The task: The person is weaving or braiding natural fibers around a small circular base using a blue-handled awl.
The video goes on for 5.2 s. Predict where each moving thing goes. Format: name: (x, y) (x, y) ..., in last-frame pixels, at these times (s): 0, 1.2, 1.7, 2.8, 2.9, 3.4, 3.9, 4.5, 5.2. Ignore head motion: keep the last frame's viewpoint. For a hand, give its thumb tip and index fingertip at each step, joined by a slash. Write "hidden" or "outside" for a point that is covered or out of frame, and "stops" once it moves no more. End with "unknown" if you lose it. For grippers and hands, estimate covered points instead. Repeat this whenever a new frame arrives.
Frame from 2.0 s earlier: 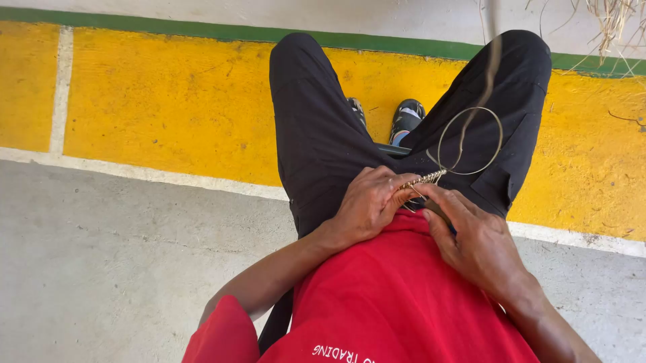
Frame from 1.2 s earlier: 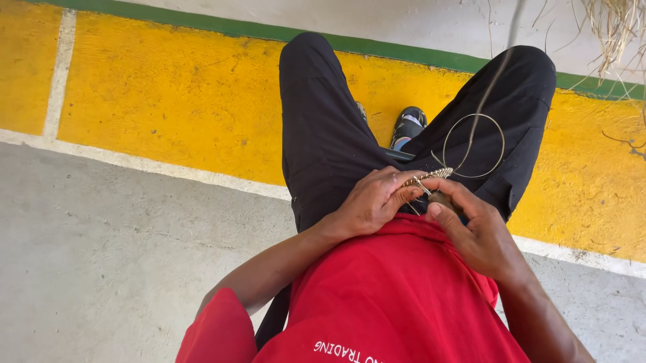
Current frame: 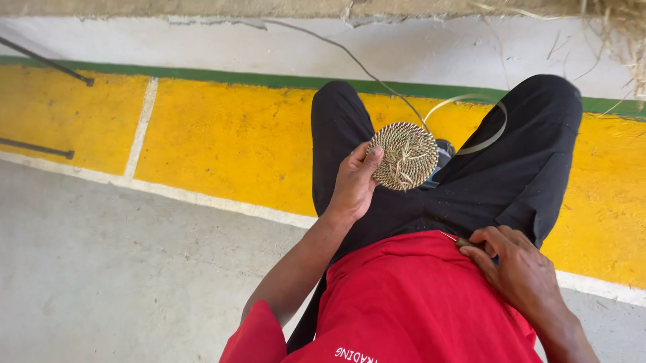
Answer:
round woven fiber base: (403, 156) (413, 168) (432, 196) (444, 212) (451, 215) (457, 209) (453, 204) (444, 200) (393, 205)
blue-handled awl: (468, 245) hidden hidden (496, 230) (490, 231) (478, 229) stops
pale fiber weaving strand: (485, 98) (517, 94) (495, 161) (500, 181) (497, 177) (518, 171) (514, 135) (564, 142) (471, 146)
left hand: (377, 150)/(387, 148) (381, 158)/(399, 152) (421, 207)/(413, 191) (449, 214)/(432, 205) (447, 216)/(449, 206) (451, 198)/(454, 194) (450, 187)/(467, 181) (443, 190)/(465, 178) (391, 192)/(403, 183)
right hand: (463, 250)/(476, 243) (430, 181)/(437, 166) (450, 216)/(451, 203) (460, 223)/(463, 213) (458, 228)/(461, 216) outside (618, 208)/(583, 196) (463, 202)/(468, 197) (424, 191)/(422, 185)

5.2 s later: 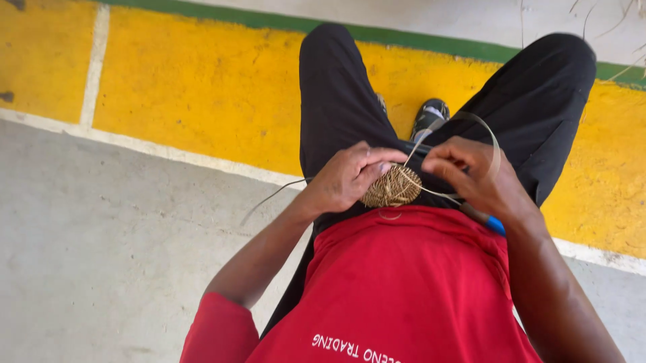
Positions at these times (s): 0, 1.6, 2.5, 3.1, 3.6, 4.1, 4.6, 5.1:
round woven fiber base: (391, 186) (400, 199) (407, 185) (404, 185) (411, 189) (408, 193) (411, 196) (409, 187)
pale fiber weaving strand: (482, 123) (446, 204) (513, 103) (505, 94) (462, 251) (438, 214) (434, 150) hidden
left hand: (390, 171)/(403, 162) (408, 182)/(421, 178) (410, 164)/(421, 164) (409, 163)/(421, 159) (408, 175)/(424, 169) (404, 180)/(420, 175) (409, 187)/(424, 182) (407, 161)/(416, 161)
right hand: (426, 171)/(424, 164) (426, 165)/(420, 170) (601, 135)/(600, 127) (441, 174)/(447, 163) (435, 166)/(428, 154) (446, 123)/(446, 119) (463, 129)/(455, 140) unknown

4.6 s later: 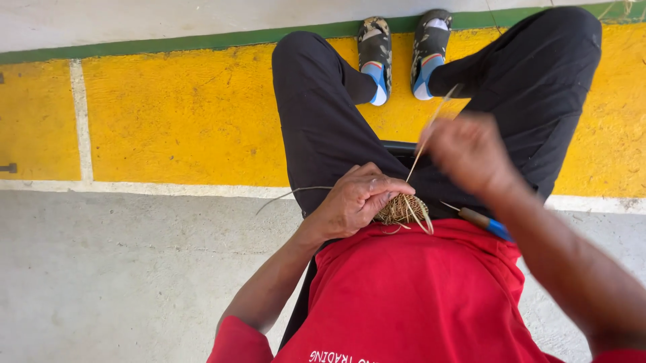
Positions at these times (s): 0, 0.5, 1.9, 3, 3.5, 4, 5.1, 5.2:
pale fiber weaving strand: (419, 153) hidden (462, 249) (433, 140) (478, 203) (381, 110) (465, 109) (466, 108)
left hand: (397, 199)/(411, 193) (390, 175)/(399, 171) (397, 195)/(411, 184) (395, 188)/(405, 183) (394, 186)/(404, 179) (399, 186)/(397, 183) (397, 182)/(408, 174) (397, 182)/(408, 174)

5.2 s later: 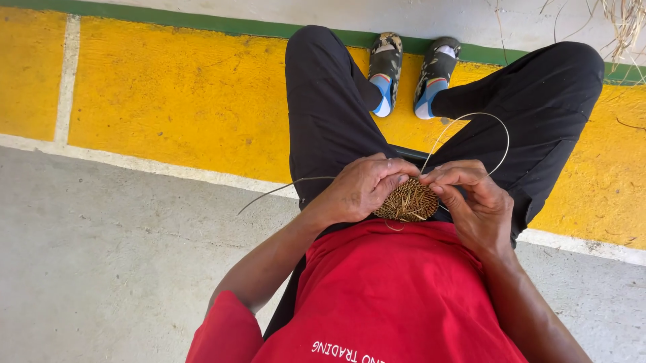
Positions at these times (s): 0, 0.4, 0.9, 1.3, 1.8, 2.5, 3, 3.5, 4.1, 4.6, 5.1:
round woven fiber base: (407, 199) (402, 201) (404, 204) (397, 194) (391, 192) (407, 203) (405, 198) (407, 202) (407, 202) (411, 212) (415, 206)
pale fiber weaving strand: (487, 114) (492, 143) (485, 168) (441, 267) (434, 259) (451, 261) (453, 189) (443, 192) (442, 220) (434, 152) (412, 124)
left hand: (406, 178)/(417, 173) (406, 181)/(418, 171) (403, 192)/(421, 174) (394, 209)/(401, 195) (392, 220)/(388, 211) (400, 207)/(405, 197) (400, 191)/(399, 186) (405, 187)/(408, 184) (405, 193)/(419, 186) (406, 202)/(423, 198) (406, 198)/(424, 194)
right hand: (433, 189)/(435, 182) (420, 192)/(423, 184) (420, 201)/(427, 189) (415, 218)/(423, 206) (409, 215)/(423, 207) (419, 202)/(409, 193) (426, 163)/(425, 156) (419, 166)/(415, 168) (429, 169)/(422, 169) (457, 109)/(450, 119) (436, 137)/(451, 156)

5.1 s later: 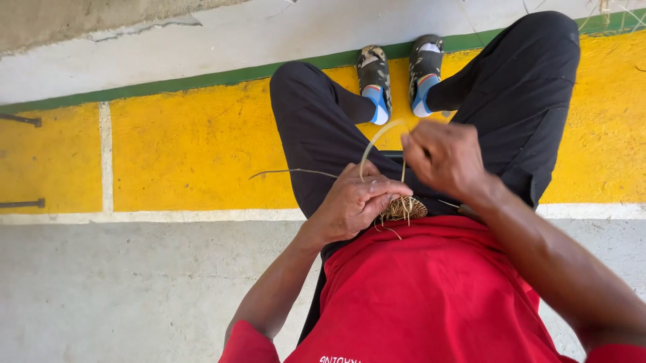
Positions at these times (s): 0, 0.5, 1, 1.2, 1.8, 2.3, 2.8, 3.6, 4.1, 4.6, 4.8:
round woven fiber base: (402, 208) (392, 204) (391, 200) (394, 201) (390, 203) (387, 206) (394, 213) (395, 206) (396, 204) (397, 202) (401, 198)
pale fiber weaving strand: (382, 131) (455, 104) (450, 124) (451, 123) (458, 148) (464, 159) (459, 200) (450, 194) (399, 146) (411, 149) (422, 127)
left hand: (392, 201)/(407, 194) (387, 185)/(389, 176) (381, 187)/(394, 176) (380, 190)/(395, 176) (390, 189)/(398, 174) (383, 197)/(398, 181) (389, 209)/(395, 190) (390, 198)/(389, 192) (393, 188)/(392, 185) stops
right hand: (407, 138)/(426, 152) (522, 29)/(497, 36) (412, 199)/(411, 190) (412, 197)/(411, 189) (405, 197)/(404, 188) (402, 202)/(405, 193) (413, 201)/(405, 188) (415, 162)/(408, 166) (449, 78)/(439, 97) (416, 140)/(412, 155) (428, 97)/(430, 119)

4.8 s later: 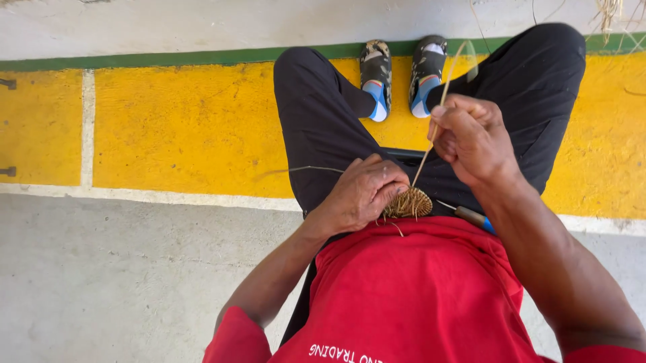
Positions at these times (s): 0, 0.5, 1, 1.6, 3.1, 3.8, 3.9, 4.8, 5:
pale fiber weaving strand: (434, 136) (446, 117) (457, 130) (431, 213) (407, 167) (457, 130) (463, 133) (431, 203) (421, 189)
left hand: (402, 191)/(402, 188) (404, 185)/(412, 179) (402, 184)/(411, 176) (405, 186)/(414, 179) (402, 183)/(407, 179) (406, 181)/(415, 178) stops
right hand: (444, 108)/(443, 129) (437, 187)/(448, 171) (428, 186)/(428, 180) (420, 174)/(412, 167) (406, 146)/(425, 153) (433, 189)/(437, 176) (432, 189)/(433, 180) (427, 164)/(425, 159) (446, 133)/(442, 128)

